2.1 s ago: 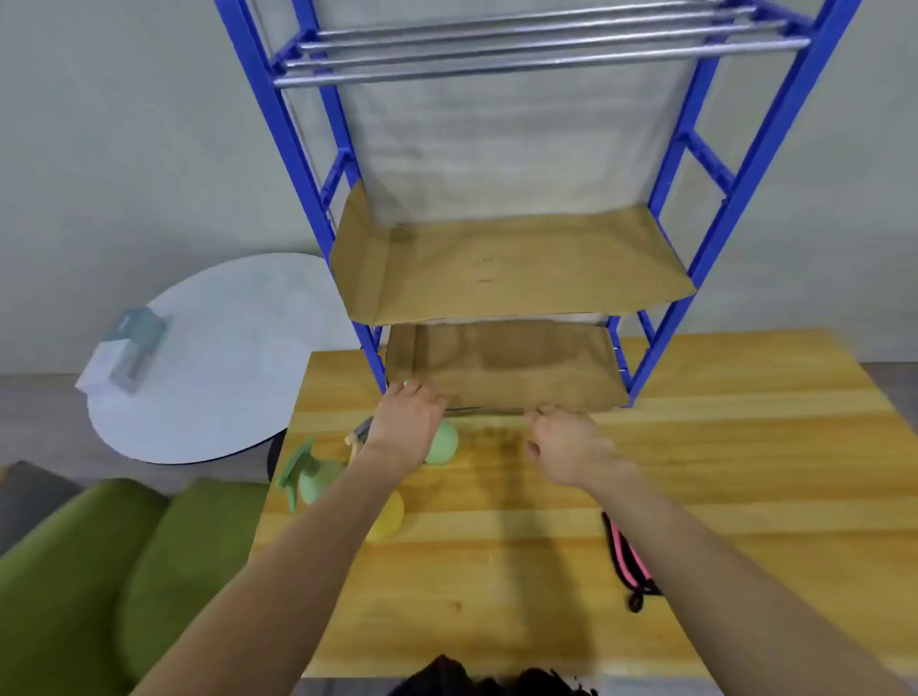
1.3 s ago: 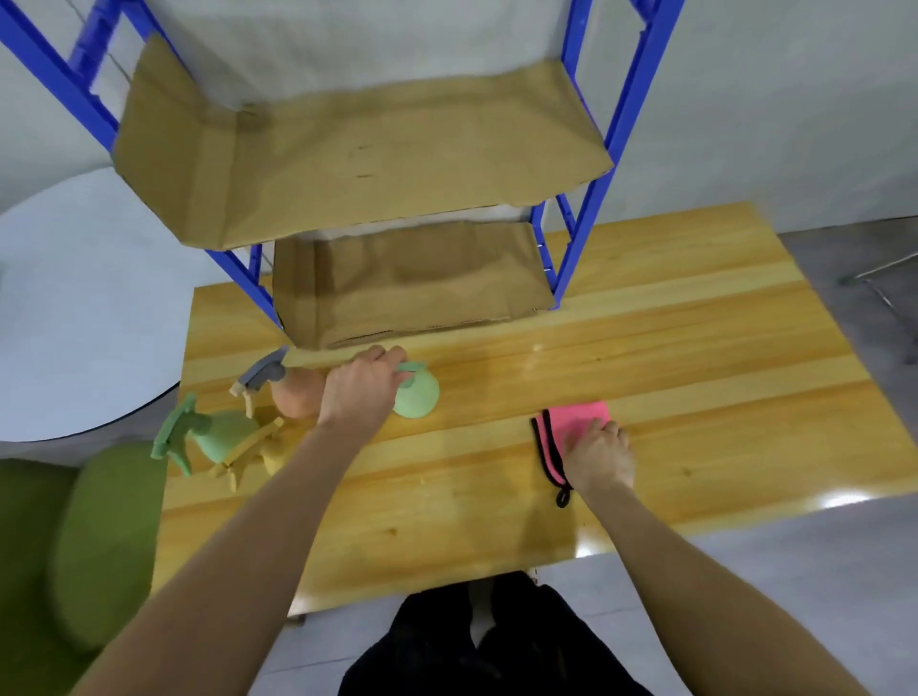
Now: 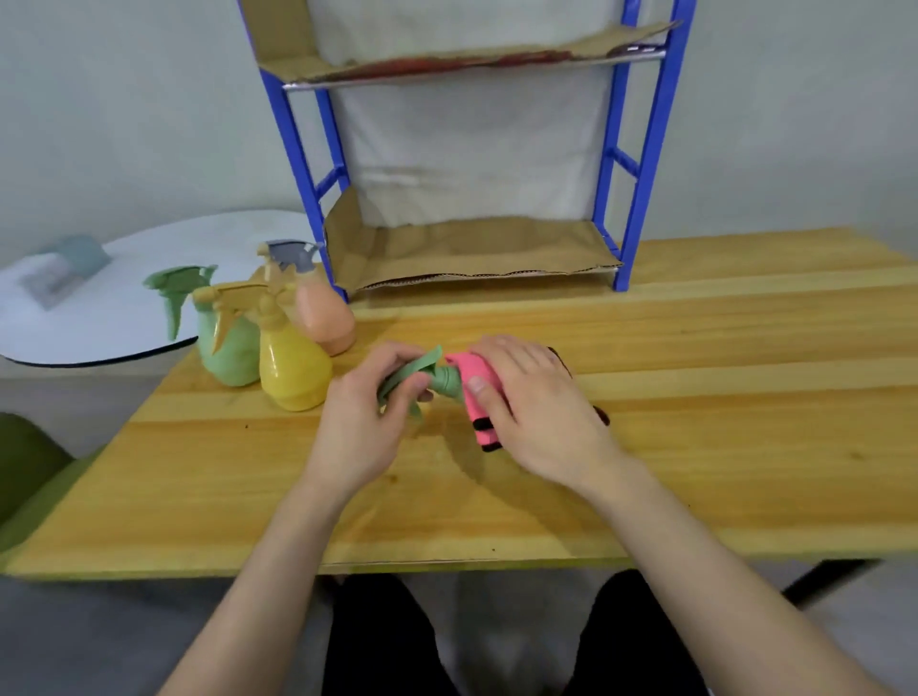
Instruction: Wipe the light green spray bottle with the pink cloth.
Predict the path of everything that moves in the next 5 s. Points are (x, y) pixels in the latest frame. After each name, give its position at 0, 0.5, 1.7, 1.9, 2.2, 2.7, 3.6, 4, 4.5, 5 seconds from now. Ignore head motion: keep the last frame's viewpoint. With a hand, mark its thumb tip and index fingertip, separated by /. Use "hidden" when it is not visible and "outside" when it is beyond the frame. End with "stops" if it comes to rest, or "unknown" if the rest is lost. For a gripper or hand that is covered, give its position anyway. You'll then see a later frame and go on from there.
light green spray bottle: (446, 380) (421, 392) (456, 370) (454, 375) (432, 391) (438, 387) (434, 385) (438, 381) (438, 377) (403, 382)
pink cloth with black trim: (479, 390) (419, 392) (495, 367) (489, 367) (451, 348) (456, 339) (459, 347) (489, 359) (465, 364) (430, 341)
left hand: (420, 373)/(425, 363) (403, 390)/(404, 377) (365, 407)/(410, 358) (362, 411)/(408, 355) (386, 406)/(399, 383) (386, 405)/(395, 385) (382, 368)/(370, 357) (363, 356)/(347, 328) (367, 392)/(374, 353) (382, 379)/(388, 373)
right hand: (477, 375)/(477, 352) (443, 373)/(430, 382) (502, 357)/(492, 325) (500, 356)/(488, 327) (465, 371)/(440, 355) (462, 366)/(440, 347) (470, 348)/(452, 338) (525, 337)/(508, 319) (490, 365)/(479, 336) (442, 373)/(414, 353)

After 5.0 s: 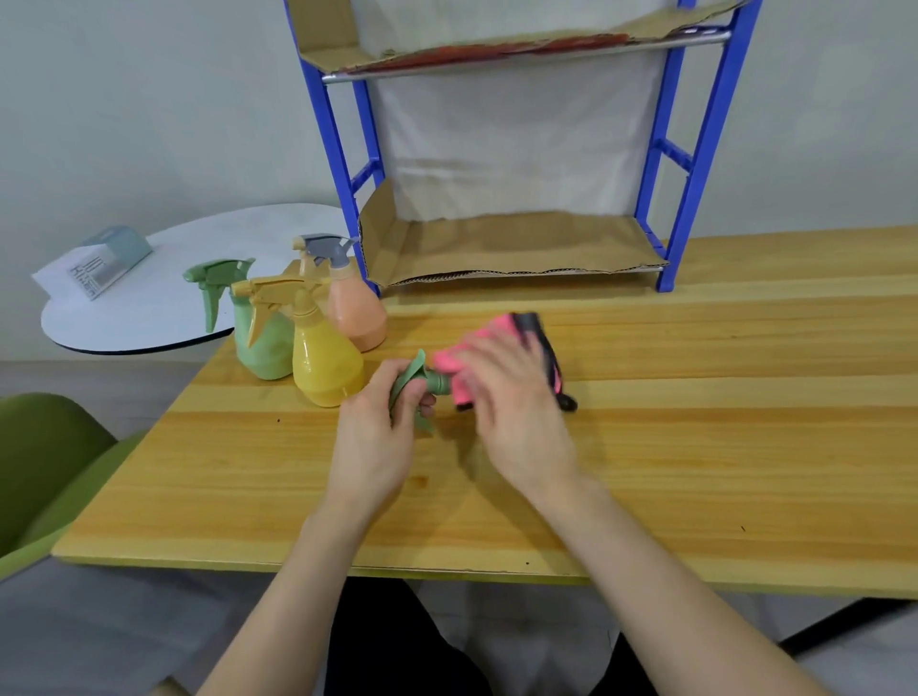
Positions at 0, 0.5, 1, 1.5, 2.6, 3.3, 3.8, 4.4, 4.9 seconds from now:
light green spray bottle: (438, 382) (472, 374) (481, 366) (477, 371) (485, 362) (512, 373) (519, 361) stops
pink cloth with black trim: (491, 350) (531, 375) (533, 356) (551, 390) (604, 402) (664, 447) (646, 440) (620, 429) (535, 287)
left hand: (415, 378)/(422, 372) (410, 372)/(418, 377) (426, 360)/(429, 353) (478, 417)/(468, 324) (455, 375)/(477, 321) (522, 370)/(543, 377) (486, 295)/(498, 276) (478, 298)/(456, 265) (469, 289)/(473, 274)
right hand: (477, 374)/(449, 352) (546, 354)/(523, 321) (552, 386)/(542, 339) (555, 408)/(543, 389) (586, 378)/(619, 346) (651, 412)/(668, 380) (671, 411)/(670, 401) (610, 433)/(618, 403) (539, 273)/(547, 263)

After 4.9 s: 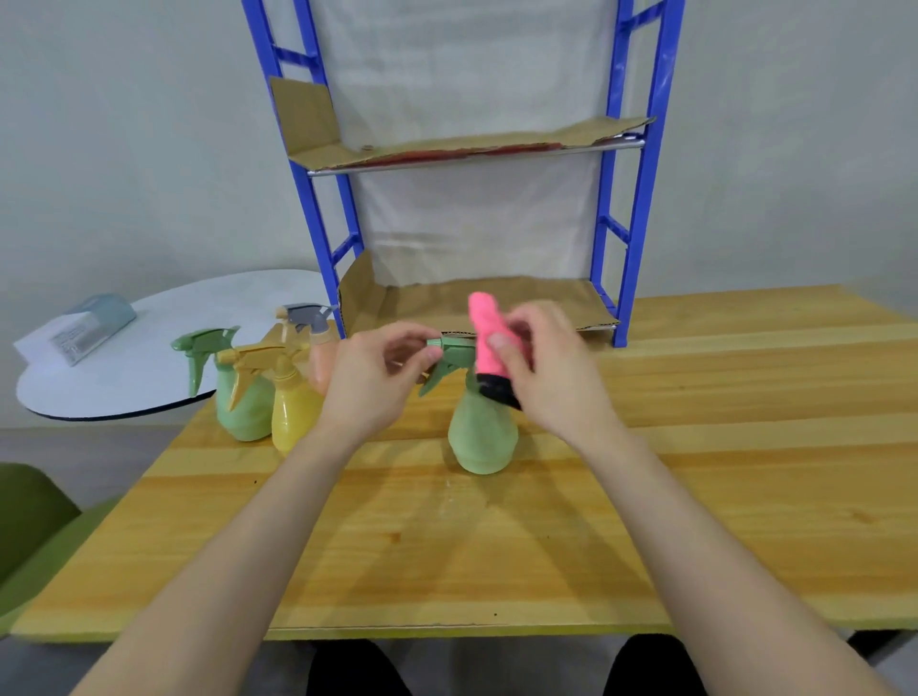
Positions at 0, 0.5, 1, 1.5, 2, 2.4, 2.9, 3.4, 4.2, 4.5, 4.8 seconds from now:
light green spray bottle: (480, 419) (480, 428) (482, 430) (486, 417) (481, 418) (480, 415) (468, 395) (469, 396) (465, 412) stops
pink cloth with black trim: (493, 349) (468, 361) (472, 363) (532, 407) (505, 418) (547, 418) (557, 380) (514, 365) (516, 355) (482, 410) (487, 422)
left hand: (435, 352)/(439, 339) (433, 350)/(436, 342) (439, 348)/(438, 343) (438, 347)/(438, 344) (448, 350)/(443, 348) (430, 333)/(457, 330) (443, 354)/(463, 341) (434, 354)/(426, 376) (452, 354)/(435, 379) (451, 355)/(426, 385) (455, 355)/(435, 386)
right hand: (496, 337)/(504, 328) (460, 351)/(456, 338) (463, 352)/(469, 353) (537, 380)/(535, 407) (512, 398)/(509, 425) (559, 391)/(551, 420) (577, 363)/(557, 380) (536, 343)/(512, 344) (536, 317)/(520, 340) (487, 398)/(470, 392) (495, 407)/(483, 395)

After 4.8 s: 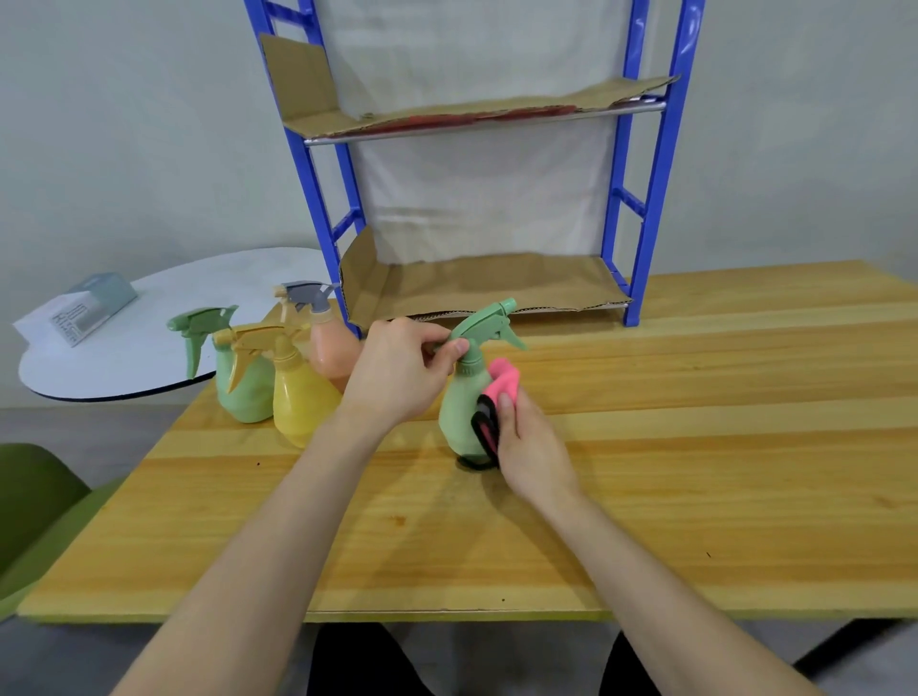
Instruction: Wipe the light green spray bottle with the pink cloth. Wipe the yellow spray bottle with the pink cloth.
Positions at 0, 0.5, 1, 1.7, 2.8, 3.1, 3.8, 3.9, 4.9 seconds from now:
light green spray bottle: (466, 395) (474, 382) (607, 325) stops
pink cloth with black trim: (495, 405) (558, 394) (586, 427) (422, 430) (496, 381) (492, 376) (480, 380) (477, 382) (505, 382)
yellow spray bottle: (300, 389) (300, 389) (300, 389) (296, 403) (432, 388) (431, 391) (441, 394) (437, 396) (453, 401)
left hand: (462, 335)/(441, 368) (465, 321)/(462, 347) (614, 270)/(599, 292) (316, 316)/(303, 300) (424, 389)/(430, 379) (424, 392)/(431, 381) (385, 410)/(413, 380) (380, 399)/(399, 378) (395, 402)/(394, 403)
right hand: (504, 390)/(490, 377) (592, 419)/(555, 390) (576, 439)/(565, 415) (412, 433)/(406, 427) (473, 389)/(461, 368) (469, 383)/(453, 378) (484, 377)/(456, 342) (482, 375)/(455, 349) (513, 359)/(501, 359)

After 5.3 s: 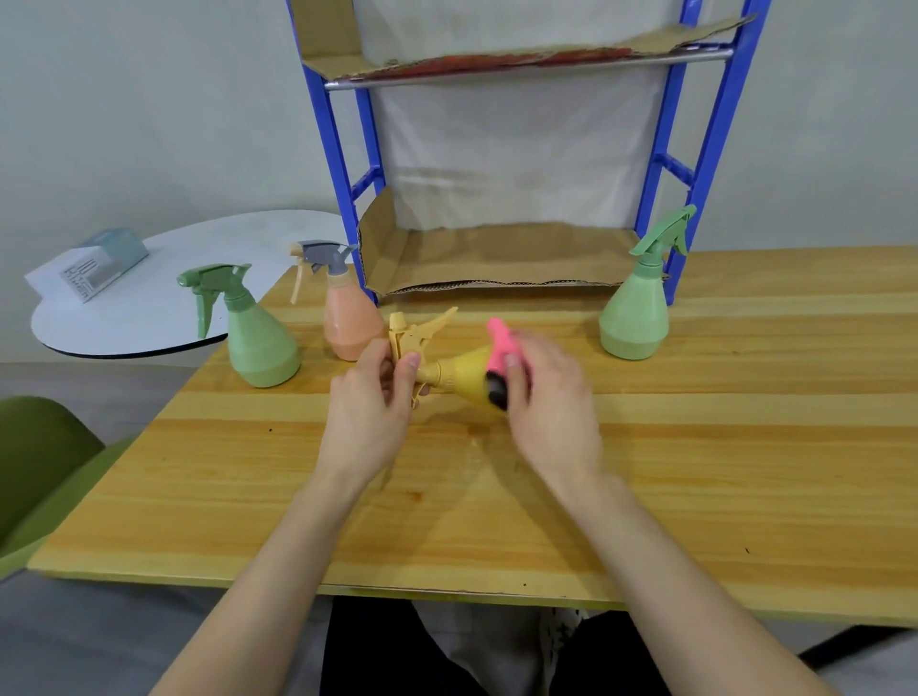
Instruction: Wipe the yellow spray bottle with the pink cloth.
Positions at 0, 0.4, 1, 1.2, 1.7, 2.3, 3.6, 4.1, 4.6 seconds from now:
pink cloth with black trim: (501, 359) (484, 364) (504, 365) (500, 363) (495, 365) (500, 374) (539, 352) (550, 378) (608, 430)
yellow spray bottle: (460, 372) (427, 367) (458, 365) (459, 371) (458, 375) (453, 374) (477, 382) (473, 363) (507, 373)
left hand: (412, 352)/(408, 371) (413, 349)/(410, 376) (417, 376)/(420, 347) (418, 366)/(412, 360) (422, 350)/(422, 361) (407, 333)/(410, 358) (444, 410)/(439, 366) (434, 377)/(429, 338) (480, 323)/(482, 343)
right hand: (516, 349)/(505, 335) (468, 383)/(458, 357) (502, 362)/(498, 330) (498, 359)/(497, 328) (495, 357)/(495, 335) (481, 392)/(490, 333) (552, 356)/(539, 335) (553, 374)/(536, 363) (626, 406)/(640, 393)

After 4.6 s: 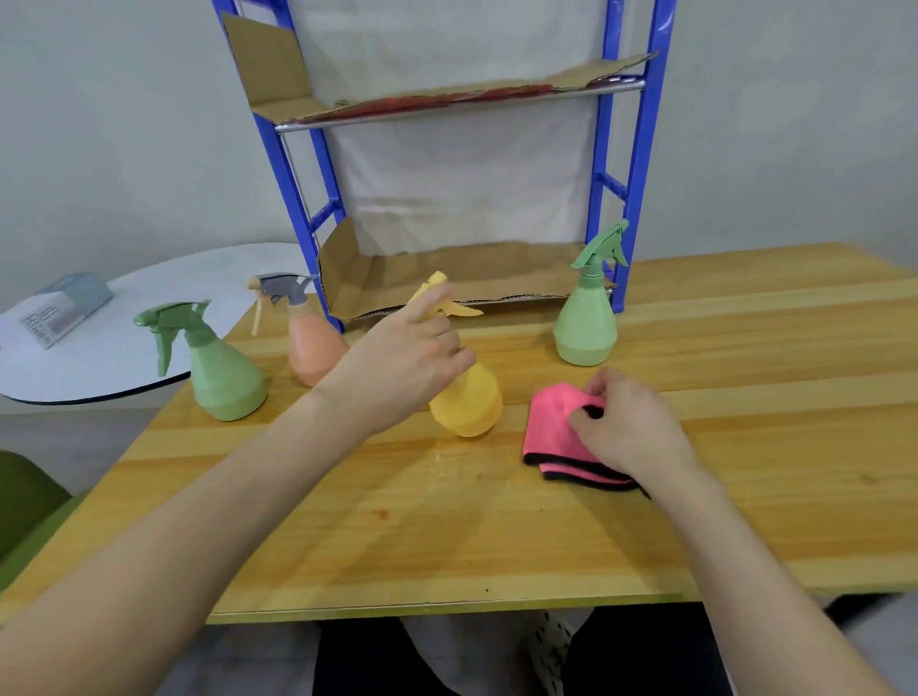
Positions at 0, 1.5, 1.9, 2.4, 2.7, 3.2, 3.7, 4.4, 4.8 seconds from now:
pink cloth with black trim: (567, 435) (504, 341) (551, 335) (512, 325) (550, 357) (541, 415) (547, 398) (476, 325) (449, 333)
yellow spray bottle: (463, 387) (470, 395) (474, 389) (473, 393) (473, 390) (478, 403) (475, 392) (479, 399) (488, 411)
left hand: (434, 342)/(438, 360) (470, 331)/(469, 311) (472, 334)/(470, 313) (472, 332)/(475, 320) (474, 330)/(475, 323) (504, 324)/(457, 284) (450, 328)/(459, 307) (439, 343)/(441, 367) (427, 362)/(437, 375)
right hand: (580, 410)/(594, 397) (490, 354)/(487, 308) (551, 317)/(542, 333) (505, 332)/(508, 319) (552, 348)/(538, 347) (546, 423)/(532, 412) (556, 400)/(546, 387) (475, 330)/(469, 299) (445, 332)/(453, 326)

